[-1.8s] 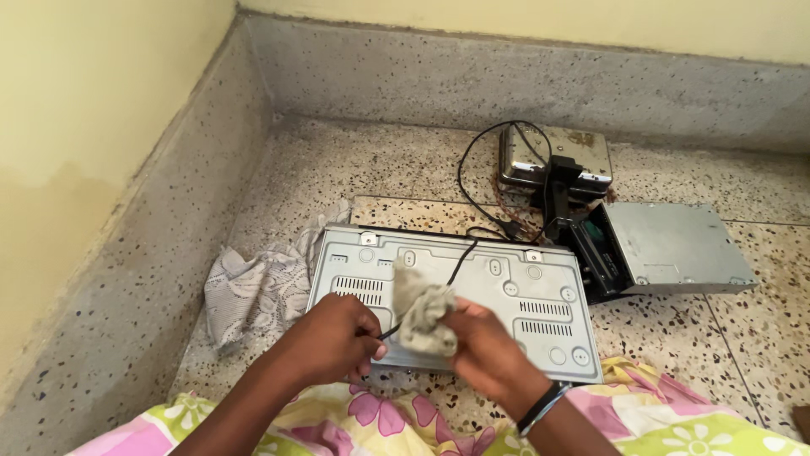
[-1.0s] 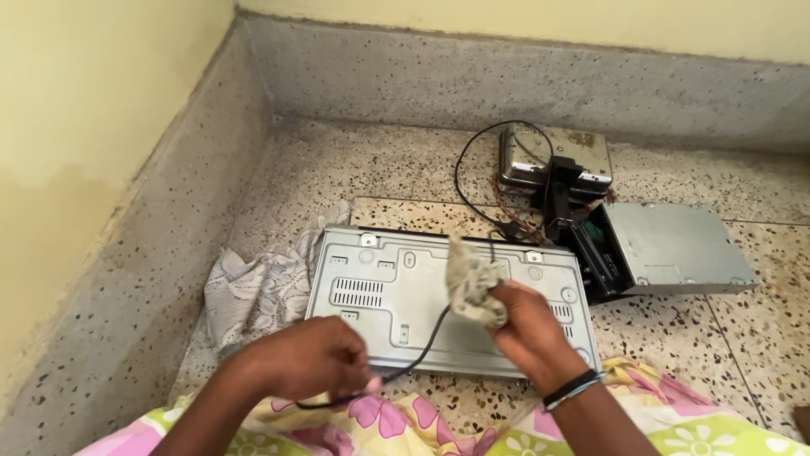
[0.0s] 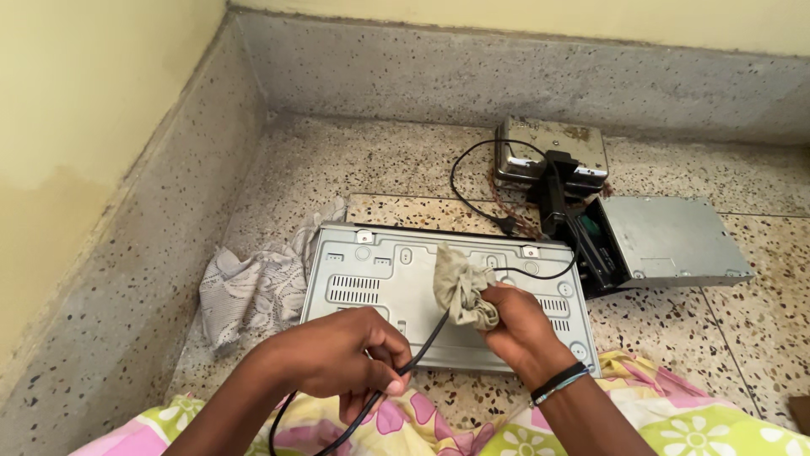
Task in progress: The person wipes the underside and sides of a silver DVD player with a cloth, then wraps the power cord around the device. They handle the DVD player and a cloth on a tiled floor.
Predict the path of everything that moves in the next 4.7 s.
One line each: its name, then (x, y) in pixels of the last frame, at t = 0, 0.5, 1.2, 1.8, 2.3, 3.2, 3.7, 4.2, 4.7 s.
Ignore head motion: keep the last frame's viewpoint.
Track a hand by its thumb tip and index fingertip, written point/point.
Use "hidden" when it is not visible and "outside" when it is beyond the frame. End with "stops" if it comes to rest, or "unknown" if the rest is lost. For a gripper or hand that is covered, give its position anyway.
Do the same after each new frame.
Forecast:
grey-green cleaning cloth: (464, 289) (486, 278) (479, 282) (342, 413) (333, 345) (344, 294) (345, 295) (345, 287) (348, 281)
black power cord: (443, 320) (467, 323) (422, 278) (293, 212) (383, 211) (330, 192) (326, 192) (340, 188) (339, 182)
left hand: (399, 390)/(378, 393) outside (384, 337)/(401, 341) (294, 210)/(308, 222) (323, 278)/(308, 268) (309, 312)/(306, 305) (305, 302)/(302, 289) (307, 299)/(300, 278) (312, 303)/(308, 288)
right hand: (485, 290)/(481, 283) (508, 280)/(501, 274) (487, 270)/(479, 269) (322, 414)/(320, 364) (339, 291)/(335, 305) (326, 240)/(336, 238) (323, 237)/(330, 234) (330, 222)/(336, 218) (328, 213)/(339, 218)

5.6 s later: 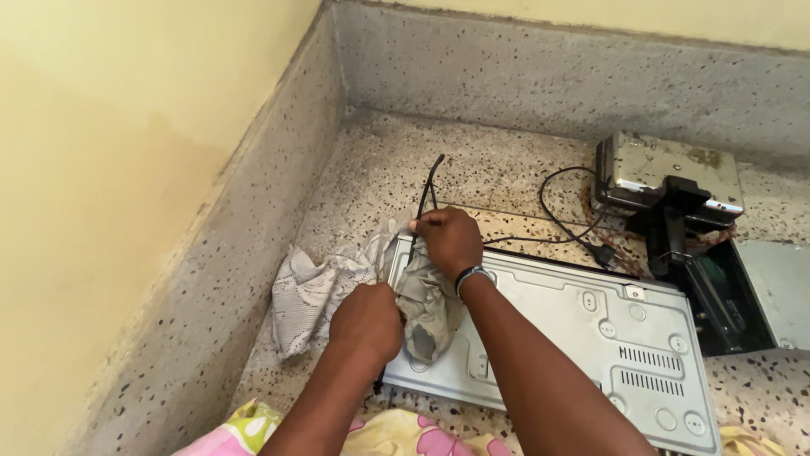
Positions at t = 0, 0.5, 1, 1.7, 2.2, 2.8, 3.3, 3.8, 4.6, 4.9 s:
silver DVD player: (544, 342) (544, 342) (544, 342) (544, 342) (543, 345) (564, 350) (625, 406) (641, 447) (629, 446) (632, 448)
grey-green cleaning cloth: (425, 308) (423, 310) (422, 312) (420, 313) (422, 314) (437, 320) (449, 395) outside outside outside
black power cord: (423, 200) (420, 200) (419, 201) (419, 200) (420, 202) (433, 190) (456, 209) (438, 250) stops
left hand: (392, 318)/(386, 314) (372, 315)/(376, 308) (370, 337)/(375, 320) (368, 358)/(372, 325) (374, 337)/(380, 314) (381, 334)/(389, 280) (390, 322)/(411, 279) (404, 301)/(418, 263) (407, 323)/(412, 284) (408, 320)/(413, 285)
right hand: (410, 225)/(419, 225) (408, 225)/(417, 226) (407, 225)/(415, 225) (407, 226)/(414, 227) (408, 229)/(416, 235) (420, 216)/(426, 219) (427, 246)/(444, 244) (409, 295)/(426, 292) (421, 268)/(434, 286) (424, 250)/(438, 277)

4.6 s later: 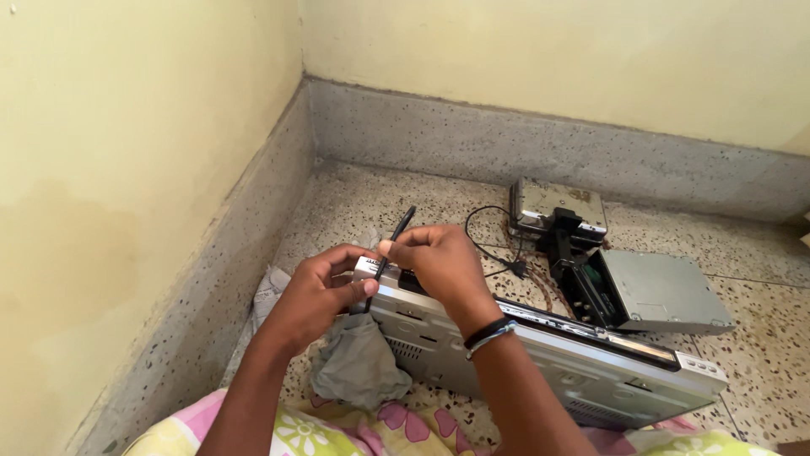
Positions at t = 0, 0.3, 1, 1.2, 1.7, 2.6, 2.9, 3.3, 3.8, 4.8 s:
grey-green cleaning cloth: (357, 365) (357, 365) (357, 365) (357, 365) (357, 365) (357, 365) (357, 365) (357, 365) (357, 365) (436, 381)
black power cord: (395, 233) (394, 240) (395, 236) (393, 238) (398, 230) (389, 248) (380, 251) (382, 252) (380, 256) (387, 250)
left hand: (376, 287)/(378, 264) (377, 286)/(379, 265) (374, 278)/(378, 268) (373, 261)/(374, 271) (381, 259)/(370, 276) (366, 267)/(361, 280) (364, 272)/(358, 282) (361, 278)/(359, 282) (359, 282)/(358, 287) (448, 382)/(435, 400)
right hand: (384, 249)/(393, 263) (386, 240)/(397, 260) (378, 243)/(396, 257) (379, 244)/(395, 262) (391, 231)/(386, 248) (389, 228)/(380, 240) (379, 234)/(372, 245) (384, 236)/(375, 242) (384, 240)/(375, 243) (396, 222)/(386, 220)

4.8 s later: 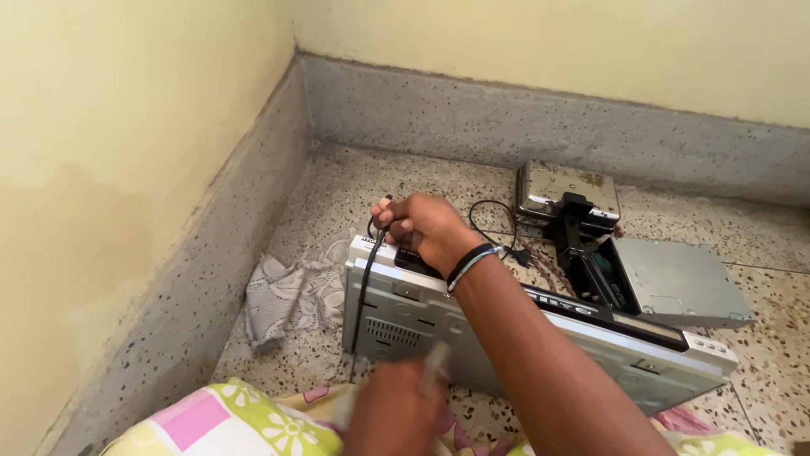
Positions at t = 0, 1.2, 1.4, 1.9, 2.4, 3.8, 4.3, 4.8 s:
silver DVD player: (529, 342) (524, 404) (525, 406) (527, 408) (524, 409) (511, 400) (513, 394) (515, 391)
grey-green cleaning cloth: (428, 380) (462, 439) (462, 439) (462, 439) (462, 439) (462, 439) (462, 439) hidden
black power cord: (378, 238) (361, 286) (360, 286) (357, 287) (349, 298) (356, 313) (349, 309) (358, 307)
left hand: (441, 378)/(429, 396) (343, 307)/(345, 311) (342, 309)/(342, 309) (345, 310)/(336, 309) (322, 307)/(332, 314) (366, 324)/(360, 335) (360, 319)/(348, 330) (359, 323)/(359, 332)
right hand: (388, 209)/(378, 206) (354, 273)/(344, 280) (356, 272)/(345, 280) (361, 281)/(346, 284) (361, 277)/(347, 283) (359, 319)/(368, 326) (361, 299)/(366, 311) (446, 416)/(434, 362)

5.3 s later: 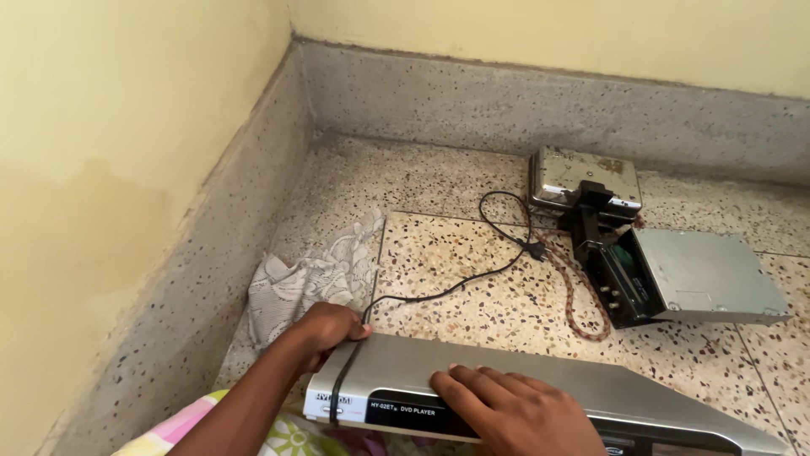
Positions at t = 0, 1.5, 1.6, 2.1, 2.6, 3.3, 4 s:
silver DVD player: (538, 399) (490, 361) (486, 357) (478, 349) (480, 332) stops
black power cord: (367, 314) (360, 261) (361, 258) (360, 247) (362, 242) (365, 229) (362, 233)
left hand: (373, 326)/(367, 334) (365, 267)/(358, 272) (366, 265)/(358, 271) (364, 252)/(357, 249) (365, 250)/(356, 251) (354, 243)/(353, 249) (372, 262)/(352, 254)
right hand: (462, 422)/(441, 373) (449, 401)/(441, 365) (446, 401)/(442, 364) (449, 401)/(438, 362) (374, 223)/(399, 243) (355, 223)/(363, 241) (350, 232)/(357, 249)

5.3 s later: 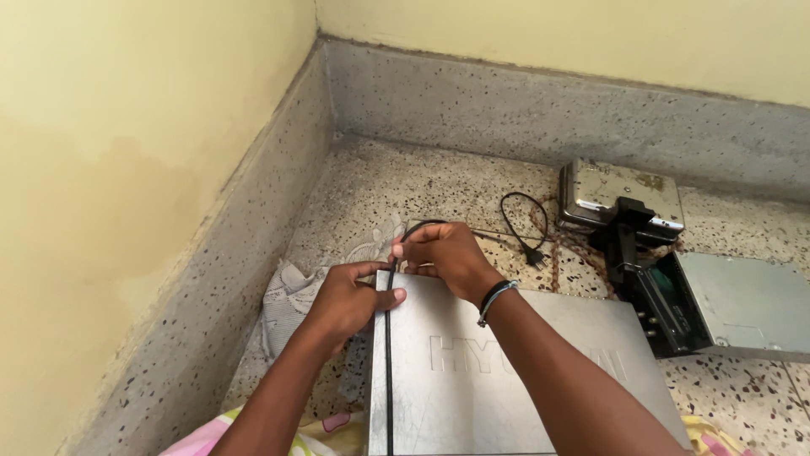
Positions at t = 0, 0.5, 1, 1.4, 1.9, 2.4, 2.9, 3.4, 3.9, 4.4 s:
silver DVD player: (521, 371) (521, 371) (521, 371) (520, 370) (545, 376) (623, 413) (631, 444) outside outside outside
black power cord: (395, 257) (395, 254) (394, 254) (395, 252) (416, 242) (436, 246) (428, 250) (430, 253) (427, 257) (424, 263)
left hand: (402, 295)/(401, 274) (393, 273)/(401, 279) (398, 283)/(394, 278) (404, 292)/(384, 262) (419, 293)/(405, 236) (422, 315)/(421, 256) (413, 272)/(405, 265) (415, 277)/(393, 284) (412, 278)/(381, 297) (411, 281)/(393, 294)
right hand: (400, 249)/(401, 250) (390, 247)/(395, 253) (386, 247)/(396, 256) (386, 246)/(399, 255) (412, 234)/(423, 239) (432, 241)/(440, 251) (423, 243)/(434, 255) (418, 258)/(426, 262) (412, 263)/(419, 271) (427, 258)/(426, 259)

